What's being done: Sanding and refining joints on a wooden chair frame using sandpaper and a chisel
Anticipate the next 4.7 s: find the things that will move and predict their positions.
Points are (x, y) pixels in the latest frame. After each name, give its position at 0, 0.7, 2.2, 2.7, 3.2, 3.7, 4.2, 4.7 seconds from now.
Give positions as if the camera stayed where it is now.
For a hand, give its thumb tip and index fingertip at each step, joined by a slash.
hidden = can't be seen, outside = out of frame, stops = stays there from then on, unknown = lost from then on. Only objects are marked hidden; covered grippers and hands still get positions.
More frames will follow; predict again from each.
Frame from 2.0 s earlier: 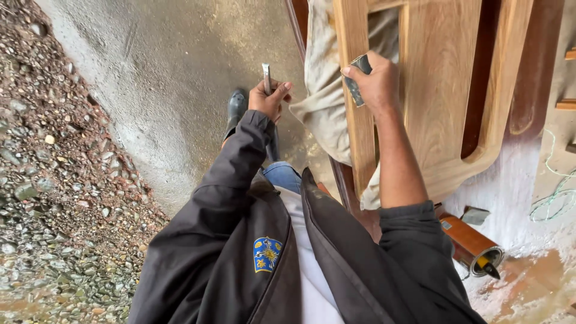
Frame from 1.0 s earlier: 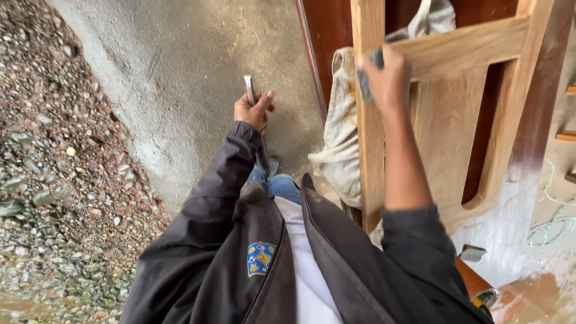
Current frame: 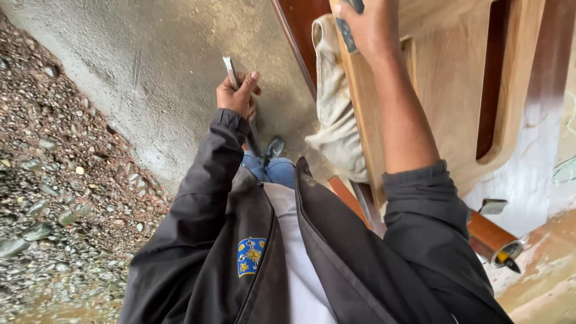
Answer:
metal chisel with dark handle: (241, 102) (284, 164) outside outside outside outside outside outside
dark gray folded sandpaper: (370, 119) (385, 193) outside outside (389, 46) (388, 37) stops
left hand: (255, 71)/(252, 81) (299, 141)/(295, 147) outside outside outside outside outside outside

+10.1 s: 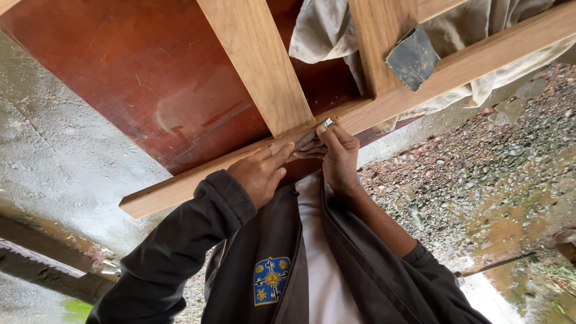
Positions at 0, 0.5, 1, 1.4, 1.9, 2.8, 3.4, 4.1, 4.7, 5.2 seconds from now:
metal chisel with dark handle: (294, 148) (298, 146) (320, 157) (338, 164) (342, 184) (294, 192) (290, 187) (268, 198) (236, 233) (284, 213)
left hand: (284, 169)/(293, 143) (291, 166)/(299, 139) (275, 208)/(279, 212) (174, 292)/(152, 287) (337, 207)/(323, 181) (301, 199)/(305, 188) (298, 195)/(301, 181) (277, 202)/(282, 194) (247, 238)/(250, 229) (291, 215)/(297, 216)
right hand: (319, 128)/(318, 143) (322, 126)/(321, 140) (348, 120)/(342, 120) (360, 128)/(357, 137) (356, 160)/(353, 163) (388, 182)/(382, 182) (429, 268)/(426, 268) (417, 192)/(418, 197) (272, 208)/(264, 209) (293, 200)/(282, 188)

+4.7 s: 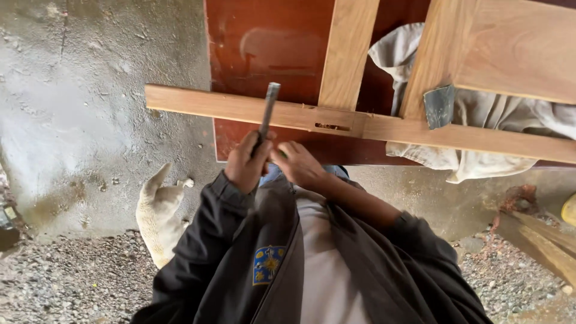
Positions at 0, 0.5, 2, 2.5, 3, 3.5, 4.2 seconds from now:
metal chisel with dark handle: (262, 135) (310, 142) (345, 132) (349, 129) (349, 130) (351, 131) (358, 135)
left hand: (269, 143)/(274, 141) (316, 146)/(317, 153) (341, 141)/(333, 142) (345, 135)/(337, 140) (345, 135)/(338, 142) (346, 133)/(342, 142) (355, 139)/(352, 141)
right hand: (278, 161)/(273, 156) (311, 151)/(304, 140) (372, 112)/(370, 128) (372, 112)/(367, 126) (374, 113)/(369, 126) (374, 115)/(370, 127) (379, 116)/(376, 128)

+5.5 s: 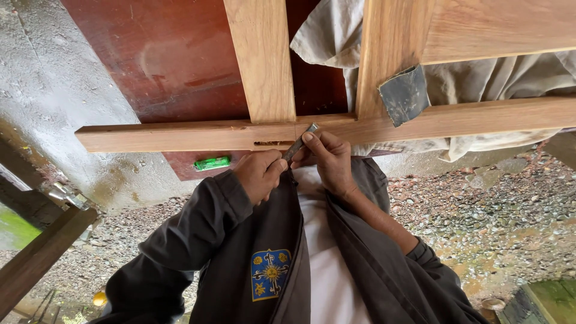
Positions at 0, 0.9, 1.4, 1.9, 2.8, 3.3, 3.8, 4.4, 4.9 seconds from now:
metal chisel with dark handle: (285, 160) (295, 160) (284, 162) (275, 160) (274, 165) (306, 160) (278, 146) (327, 147) (318, 123)
left hand: (283, 162)/(284, 169) (297, 160)/(298, 156) (284, 163)/(286, 164) (281, 157)/(283, 170) (284, 153)/(284, 166) (306, 163)/(303, 166) (293, 143)/(287, 143) (331, 142)/(328, 136) (321, 125)/(315, 123)
right hand: (303, 134)/(303, 153) (317, 133)/(316, 147) (303, 132)/(300, 150) (301, 130)/(298, 147) (308, 130)/(306, 146) (374, 133)/(366, 147) (415, 137)/(409, 134) (556, 137)/(554, 133) outside

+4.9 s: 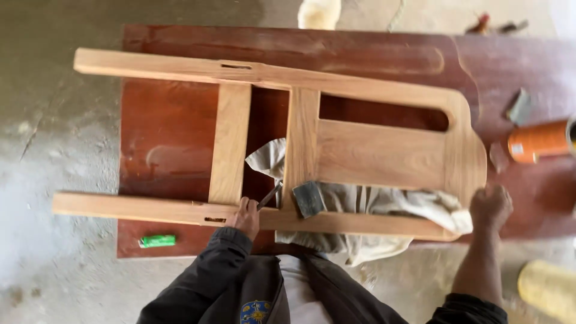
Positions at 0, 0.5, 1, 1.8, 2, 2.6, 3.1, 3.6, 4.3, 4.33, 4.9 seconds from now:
metal chisel with dark handle: (257, 207) (260, 209) (262, 214) (212, 207) (213, 208) (225, 208) stops
small reddish-brown sandpaper: (500, 157) (500, 157) (504, 153) (270, 212) (251, 220) (249, 213) (253, 215) hidden hidden hidden hidden
left hand: (259, 208)/(255, 207) (264, 209)/(260, 215) (268, 211)/(263, 213) (220, 209)/(206, 195) (225, 210)/(204, 194) (243, 210)/(217, 191) (233, 206)/(208, 191) (238, 210)/(213, 192) stops
right hand: (485, 187)/(488, 183) (504, 149)/(522, 151) (507, 151)/(506, 163) (274, 219)/(273, 209) (259, 224)/(246, 212) (246, 219)/(247, 203) (250, 218)/(249, 203) (247, 215)/(246, 201) (261, 221)/(259, 204) (255, 218)/(253, 203) (248, 222)/(247, 205)

